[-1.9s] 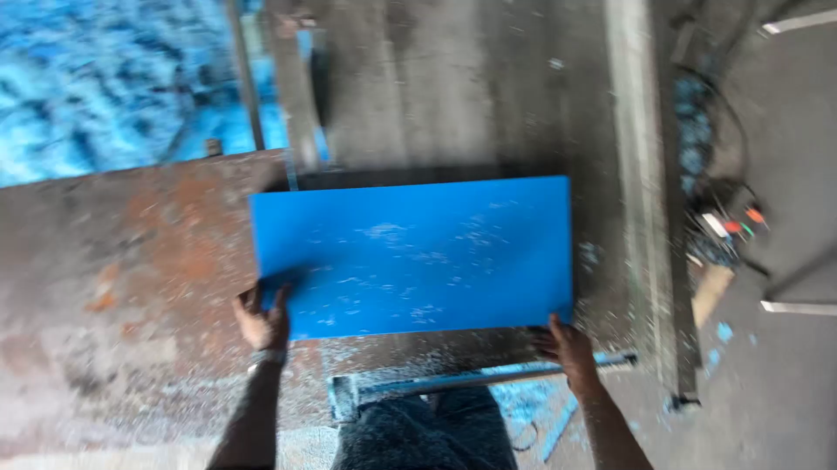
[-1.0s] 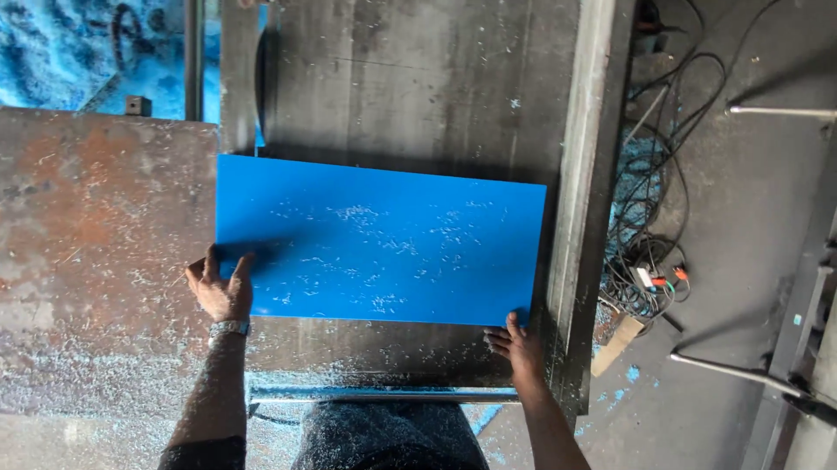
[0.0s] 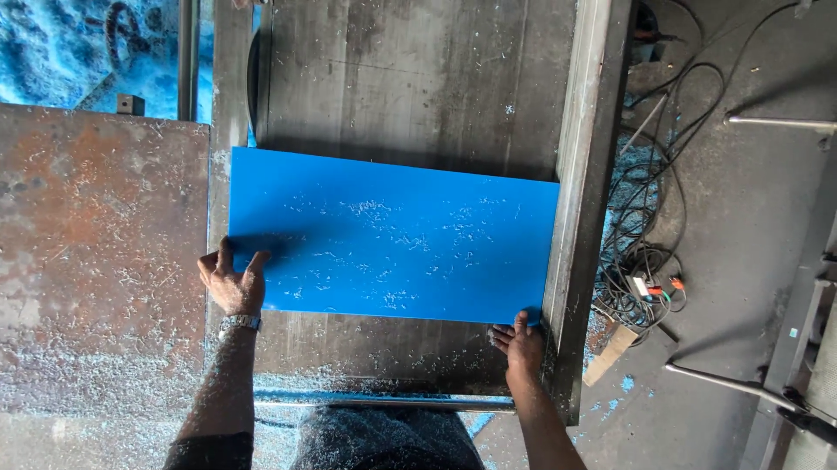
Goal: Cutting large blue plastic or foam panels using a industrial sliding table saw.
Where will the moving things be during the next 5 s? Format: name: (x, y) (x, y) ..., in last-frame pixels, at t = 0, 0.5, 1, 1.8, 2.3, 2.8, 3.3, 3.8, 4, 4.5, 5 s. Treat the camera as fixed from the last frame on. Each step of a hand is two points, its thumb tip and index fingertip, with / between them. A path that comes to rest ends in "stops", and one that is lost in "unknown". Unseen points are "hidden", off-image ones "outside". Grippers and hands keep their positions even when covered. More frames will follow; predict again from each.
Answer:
short blue plastic panel: (391, 238) (397, 231) (416, 230) (406, 243) (415, 240) (422, 233) (412, 226) (410, 219) (414, 221) stops
left hand: (266, 252)/(227, 238) (270, 247)/(230, 232) (287, 248)/(247, 220) (410, 315)/(415, 254) (409, 311)/(415, 247) (409, 311)/(409, 240) (413, 276)/(413, 236) (418, 301)/(413, 229) (411, 278)/(411, 231) (416, 267)/(413, 229) (422, 293)/(413, 225)
right hand: (528, 313)/(514, 325) (534, 307)/(522, 316) (529, 314)/(521, 318) (456, 319)/(477, 272) (451, 314)/(474, 269) (446, 312)/(473, 266) (450, 304)/(473, 258) (449, 300)/(474, 252) (447, 301)/(472, 252) (452, 301)/(476, 251) (453, 297)/(476, 247)

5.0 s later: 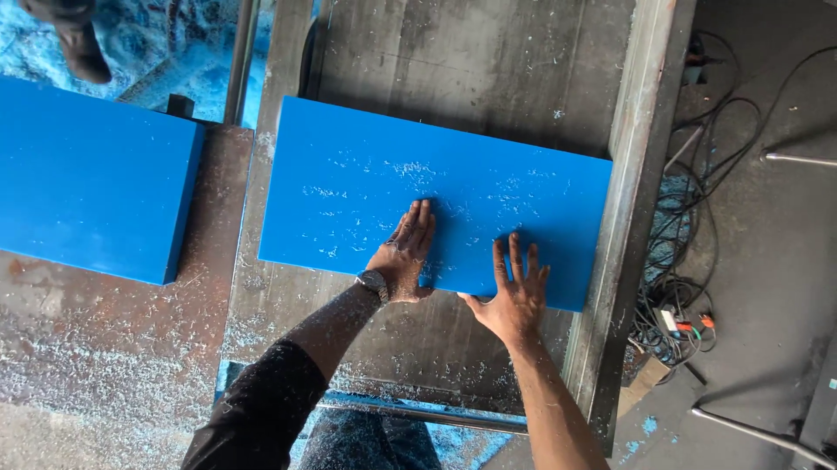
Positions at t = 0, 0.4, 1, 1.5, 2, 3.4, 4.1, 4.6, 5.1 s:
short blue plastic panel: (434, 205) (450, 205) (455, 196) (444, 180) (467, 156) (472, 39) outside outside outside
left hand: (433, 286)/(432, 212) (429, 262)/(436, 209) (426, 276)/(430, 201) (437, 258)/(438, 185) (439, 195)/(459, 165) (451, 174)/(457, 89) (445, 106)/(450, 15) outside unknown
right hand: (463, 294)/(494, 243) (465, 290)/(496, 239) (465, 280)/(494, 226) (470, 272)/(502, 216) (477, 257)/(512, 203) (488, 176)/(523, 116) (471, 195)/(494, 163) (472, 242)/(492, 210) (503, 208)/(517, 181)

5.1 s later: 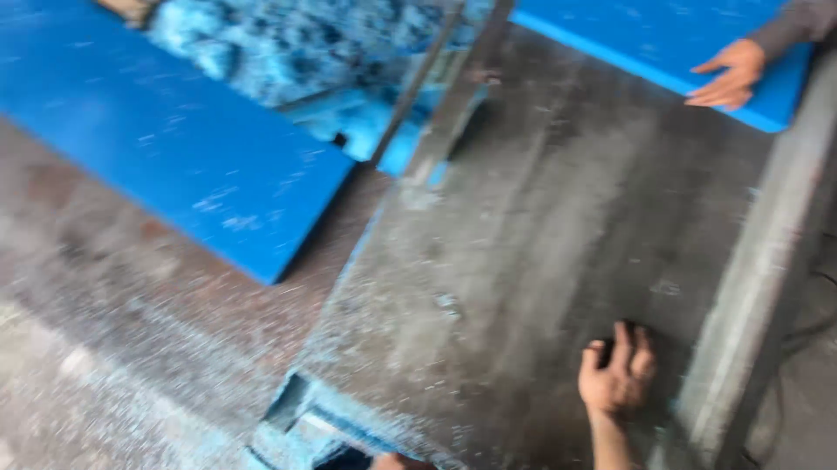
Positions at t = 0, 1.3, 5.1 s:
long blue plastic panel: (137, 124) (68, 127) (379, 417)
right hand: (596, 348)/(617, 328) (191, 270)/(212, 250) (627, 448)/(612, 457)

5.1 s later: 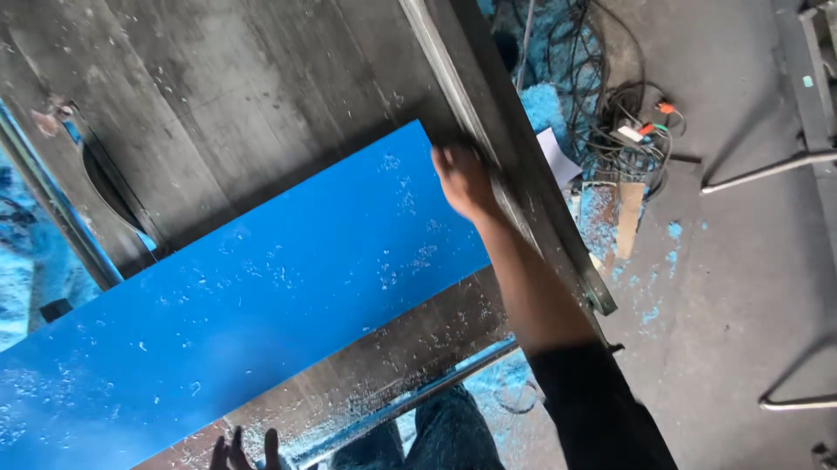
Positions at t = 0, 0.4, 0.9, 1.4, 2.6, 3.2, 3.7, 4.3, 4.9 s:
long blue plastic panel: (196, 333) (192, 322) (192, 309) (191, 304) (171, 327) (215, 317) (205, 313) (193, 318) (209, 284)
left hand: (273, 436)/(241, 433) (271, 421)/(252, 421) (279, 399)/(263, 393) (269, 388)/(258, 388) outside unknown
right hand: (435, 153)/(442, 170) (490, 286)/(498, 296) (499, 291)/(523, 325) (454, 145)/(487, 127) (428, 307)/(423, 331) (465, 303)/(470, 318) (462, 302)/(468, 314) (463, 289)/(467, 295) (474, 256)/(454, 280)

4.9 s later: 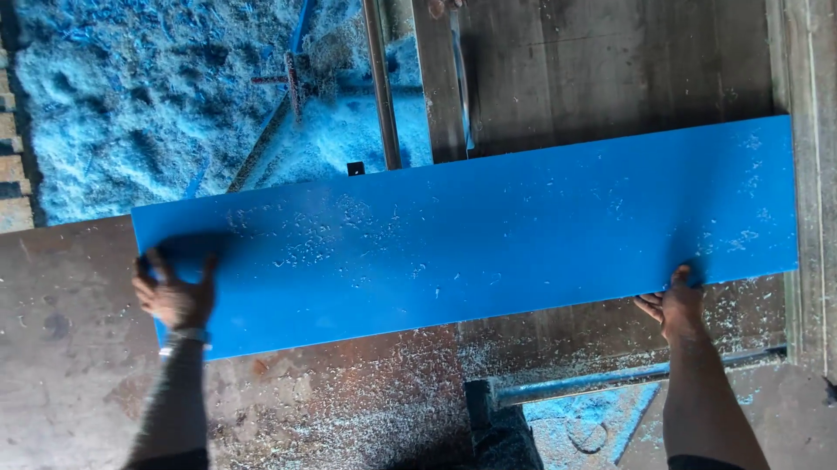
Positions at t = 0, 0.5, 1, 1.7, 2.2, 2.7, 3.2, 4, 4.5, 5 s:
long blue plastic panel: (464, 242) (421, 240) (457, 231) (450, 227) (434, 224) (450, 215) (440, 213) (453, 202) (447, 198) (443, 193)
left hand: (217, 257)/(157, 245) (408, 332)/(371, 269) (403, 317)/(375, 263) (404, 314)/(370, 260) (403, 310)/(376, 250) (399, 299)/(371, 241) (397, 299)/(364, 242) (396, 288)/(369, 229) (395, 285)/(367, 225) (397, 282)/(367, 221)
right hand: (686, 264)/(659, 283) (604, 273)/(641, 242) (586, 273)/(621, 224) (594, 271)/(636, 224) (599, 268)/(634, 219) (601, 270)/(634, 222) (596, 260)/(634, 210) (598, 258)/(633, 209) (598, 250)/(634, 202) (597, 242)/(637, 192)

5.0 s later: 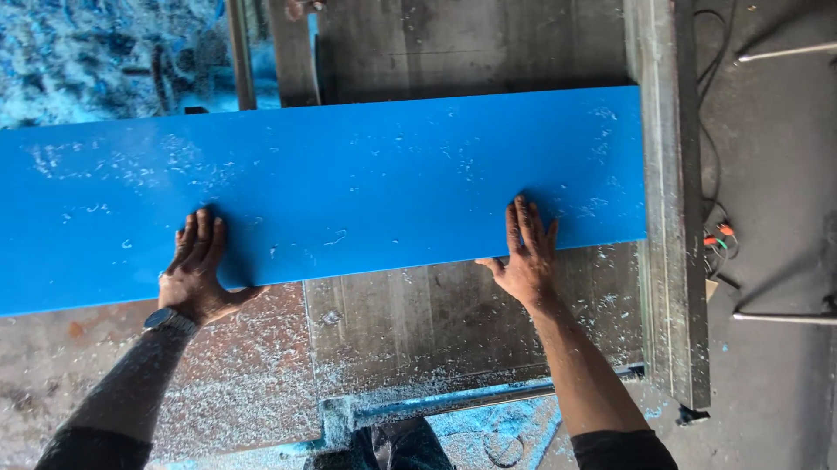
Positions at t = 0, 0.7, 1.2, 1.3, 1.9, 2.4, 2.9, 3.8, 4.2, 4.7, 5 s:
long blue plastic panel: (307, 193) (314, 185) (316, 179) (317, 178) (324, 172) (321, 169) (323, 164) (309, 147) (310, 139) (324, 136) (319, 133)
left hand: (260, 284)/(223, 217) (258, 278)/(212, 212) (254, 277)/(208, 207) (254, 276)/(207, 207) (257, 270)/(211, 198) (260, 267)/(210, 196) (258, 263)/(218, 191) (241, 255)/(192, 177) (237, 249)/(190, 170) (256, 239)/(212, 162) (260, 236)/(206, 163)
right hand: (475, 256)/(506, 207) (475, 247)/(508, 201) (473, 242)/(507, 195) (474, 242)/(508, 194) (474, 237)/(510, 188) (475, 231)/(511, 180) (479, 228)/(509, 174) (467, 209)/(500, 155) (466, 202)/(500, 147) (476, 204)/(504, 149) (477, 201)/(505, 143)

